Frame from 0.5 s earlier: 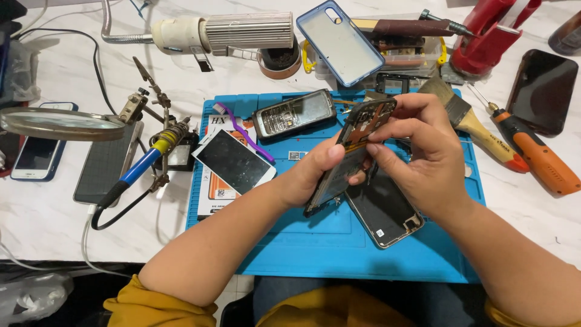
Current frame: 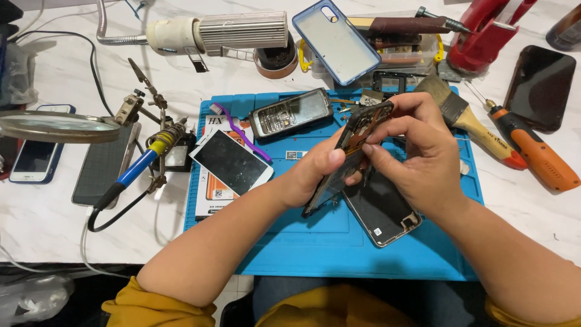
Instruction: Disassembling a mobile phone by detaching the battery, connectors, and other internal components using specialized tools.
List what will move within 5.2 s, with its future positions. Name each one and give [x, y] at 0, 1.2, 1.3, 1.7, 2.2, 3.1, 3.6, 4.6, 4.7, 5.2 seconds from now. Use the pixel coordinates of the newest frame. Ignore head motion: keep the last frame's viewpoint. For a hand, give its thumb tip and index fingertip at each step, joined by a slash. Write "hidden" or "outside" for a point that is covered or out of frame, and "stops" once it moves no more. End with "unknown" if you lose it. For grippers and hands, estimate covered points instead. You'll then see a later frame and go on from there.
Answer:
opened Oppo phone with exposed battery: [348, 156] [327, 138] [328, 139] [334, 138] [346, 153] [340, 151] stops
black-handled pry tool: hidden [411, 143] [410, 140] [419, 114] [448, 90] [413, 89] [409, 92] [406, 92] [402, 94] [413, 91]
left hand: [342, 152]/[376, 137] [314, 117]/[356, 98] [315, 117]/[359, 100] [312, 108]/[363, 118] [325, 114]/[379, 141] [320, 111]/[374, 136] [319, 109]/[373, 138] [324, 111]/[375, 135] [324, 112]/[365, 124] [318, 109]/[373, 135]
right hand: [366, 142]/[371, 139] [417, 160]/[432, 150] [414, 151]/[434, 148] [430, 124]/[437, 122] [465, 91]/[498, 48] [428, 84]/[445, 56] [425, 86]/[442, 56] [420, 89]/[439, 64] [416, 92]/[433, 64] [430, 90]/[455, 62]

